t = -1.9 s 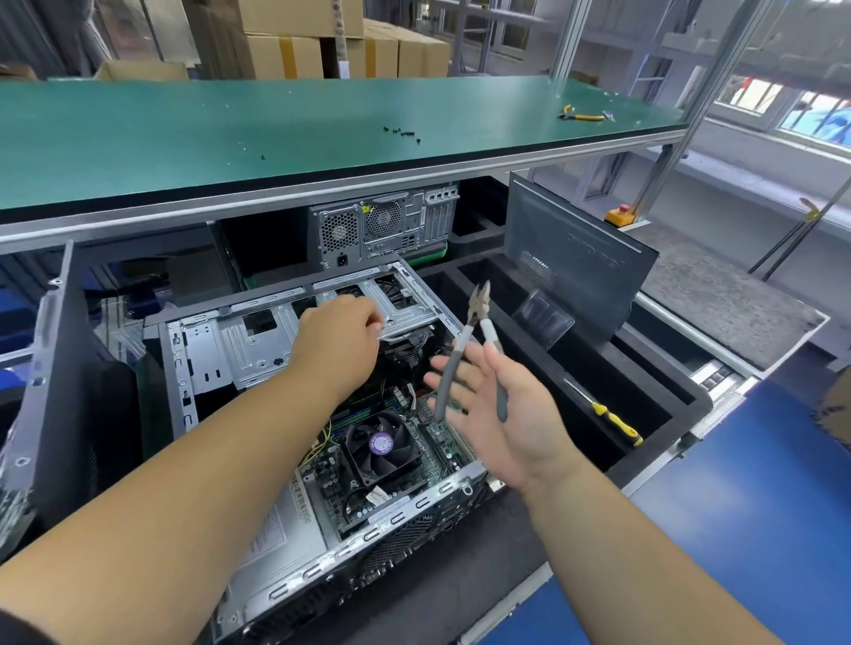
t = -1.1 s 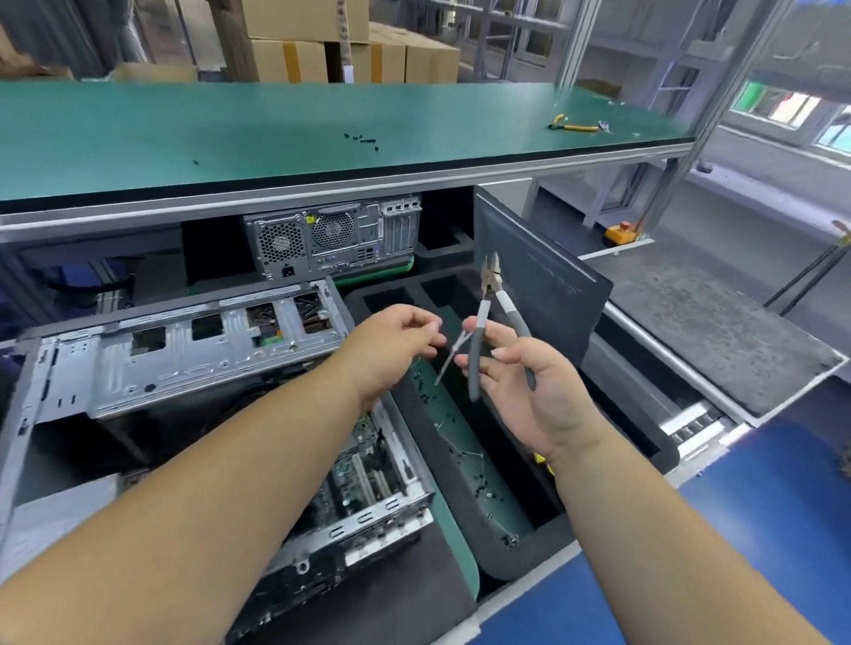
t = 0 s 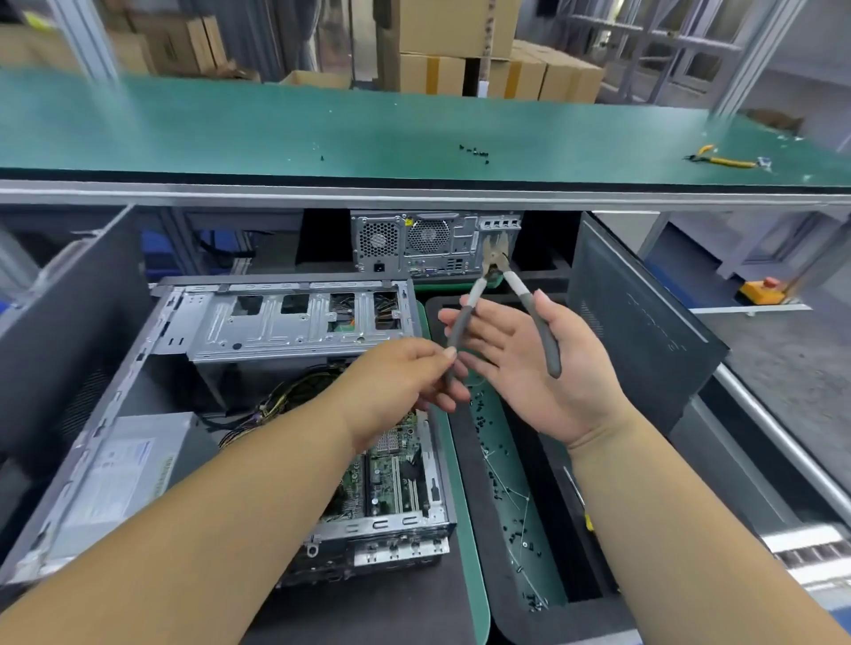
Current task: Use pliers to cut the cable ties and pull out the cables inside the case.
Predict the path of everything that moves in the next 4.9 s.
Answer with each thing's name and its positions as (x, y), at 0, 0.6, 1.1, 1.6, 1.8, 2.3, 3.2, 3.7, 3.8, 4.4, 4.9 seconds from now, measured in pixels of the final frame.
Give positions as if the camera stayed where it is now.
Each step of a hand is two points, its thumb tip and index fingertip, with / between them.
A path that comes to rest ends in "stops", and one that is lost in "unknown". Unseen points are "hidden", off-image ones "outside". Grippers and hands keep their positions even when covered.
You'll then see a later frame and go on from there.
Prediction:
gray-handled cutting pliers: (495, 277) (477, 360) (513, 461) (505, 490) (510, 492) (517, 494) (517, 494) (517, 494) (517, 494) hidden hidden
yellow-handled screwdriver: (588, 520) (588, 520) hidden hidden hidden (583, 496) (554, 471) (580, 508) (580, 507) hidden hidden
left hand: (453, 351)/(461, 376) (437, 384)/(441, 401) (387, 378)/(404, 389) (375, 380)/(394, 388) (380, 379)/(403, 389) (408, 384)/(426, 400) (337, 367)/(343, 369) (361, 371)/(364, 357) (359, 373)/(363, 356) (360, 376)/(363, 374) (373, 392)/(369, 391)
right hand: (526, 294)/(455, 305) (521, 374)/(507, 392) (561, 461)/(542, 459) (543, 497)/(531, 495) (542, 478)/(525, 465) (582, 511)/(591, 492) (571, 481)/(567, 474) (583, 513)/(592, 502) (580, 513)/(592, 501) (431, 349)/(424, 339) (394, 364)/(389, 355)

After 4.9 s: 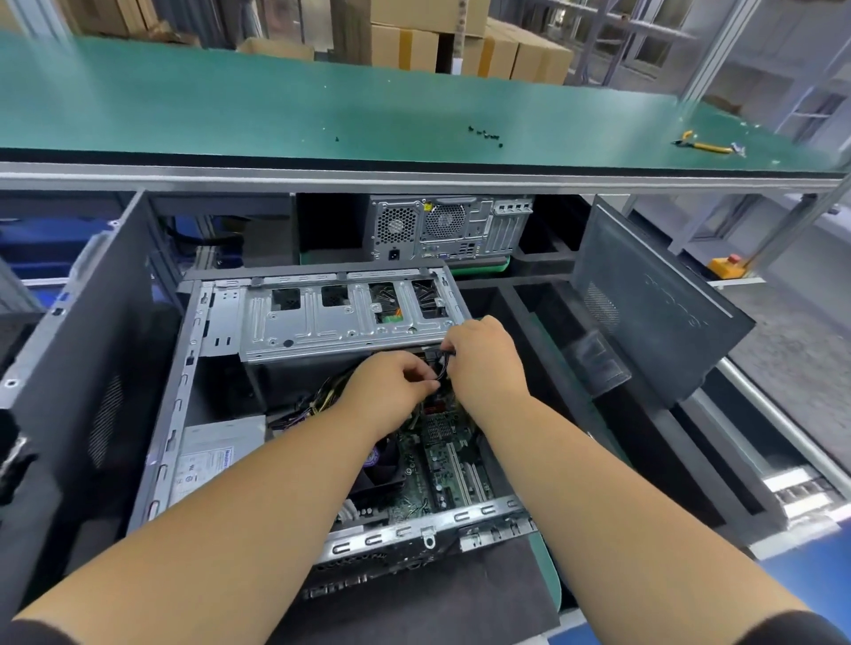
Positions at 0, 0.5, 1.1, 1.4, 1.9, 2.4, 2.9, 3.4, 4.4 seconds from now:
black cable with white label: (440, 370) (446, 369) (448, 370) (439, 363) (443, 370) (442, 360) (447, 359) (445, 360) (423, 360)
left hand: (438, 382)/(435, 381) (451, 380)/(451, 374) (453, 380)/(451, 372) (428, 356)/(431, 363) (446, 375)/(419, 385) (440, 349)/(431, 364) (452, 360)/(451, 363) (450, 365)/(451, 379) (405, 364)/(427, 349)
right hand: (453, 353)/(445, 344) (459, 358)/(449, 348) (448, 362)/(443, 351) (462, 354)/(445, 354) (460, 355)/(447, 356) (458, 352)/(445, 350) (447, 360)/(444, 357) (456, 360)/(450, 363) (438, 350)/(422, 367)

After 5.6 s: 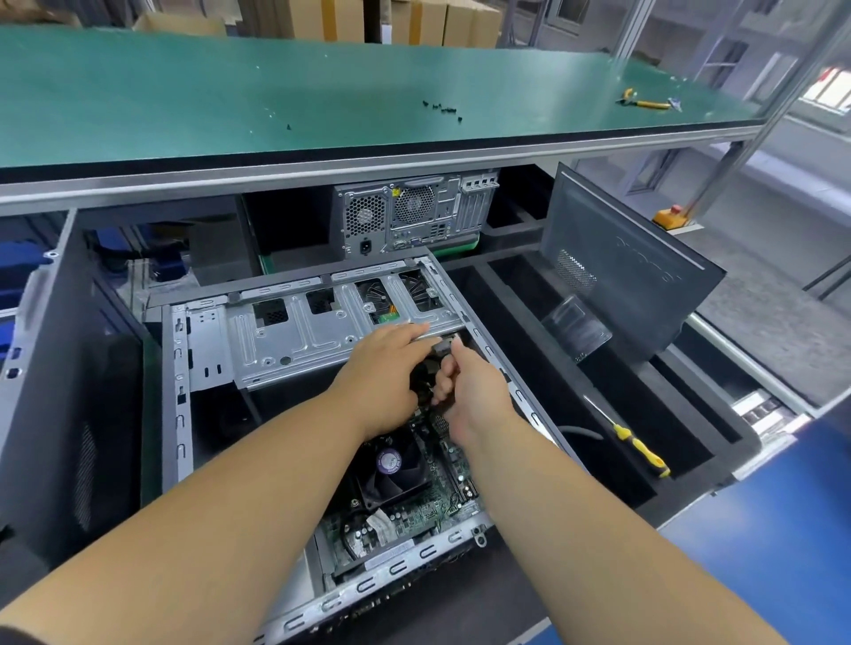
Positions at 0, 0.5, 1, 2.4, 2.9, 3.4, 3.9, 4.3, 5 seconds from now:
black cable with white label: (437, 355) (466, 379) (436, 435) (375, 426) (384, 399) (366, 393) (362, 387) stops
left hand: (404, 385)/(437, 332) (407, 426)/(432, 396) (400, 478)/(400, 452) (368, 354)/(377, 405) (389, 417)/(358, 408) (334, 416)/(336, 406) (322, 419)/(328, 414) (321, 419)/(325, 415) (324, 411)/(332, 412)
right hand: (450, 344)/(446, 370) (456, 333)/(462, 350) (445, 405)/(441, 415) (418, 394)/(422, 409) (412, 406)/(407, 383) (403, 394)/(375, 381) (391, 383)/(377, 382) (392, 384)/(379, 382) (383, 384)/(374, 363)

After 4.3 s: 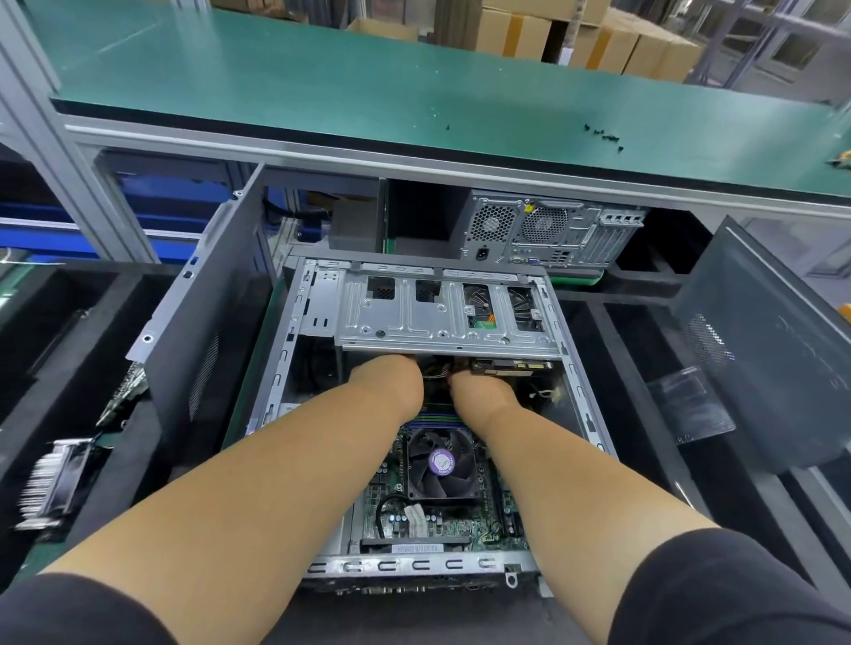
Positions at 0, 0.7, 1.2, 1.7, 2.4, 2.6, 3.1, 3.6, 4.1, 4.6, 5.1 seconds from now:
black cable with white label: (437, 383) (437, 383) (437, 383) (426, 399) (475, 347) (499, 334) (564, 329) (746, 317) (667, 347) (593, 378) hidden
left hand: (393, 399)/(398, 397) (398, 393)/(404, 396) (412, 393)/(411, 397) (410, 403)/(403, 402) (463, 360)/(453, 364) (497, 336)/(490, 351) (495, 364)/(511, 396) (533, 305)/(558, 355) (511, 301)/(531, 326) (476, 339)/(492, 347) (438, 358)/(455, 357)
right hand: (467, 392)/(455, 386) (458, 388)/(456, 366) (440, 381)/(453, 389) (438, 407)/(470, 422) (479, 367)/(479, 350) (495, 352)/(480, 347) (586, 326)/(564, 331) (749, 326)/(736, 315) (682, 362)/(670, 357) (603, 368)/(597, 352) (531, 361)/(520, 376)

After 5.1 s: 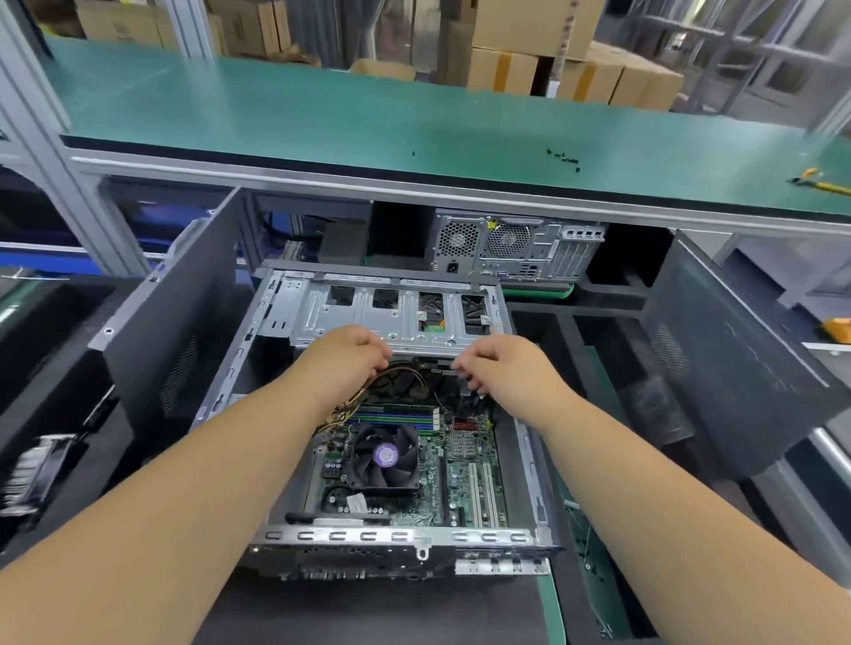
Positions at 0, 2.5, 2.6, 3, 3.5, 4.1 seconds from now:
right hand: (465, 359)/(454, 372) (457, 410)/(466, 417) (466, 410)/(469, 415) (455, 404)/(467, 411) stops

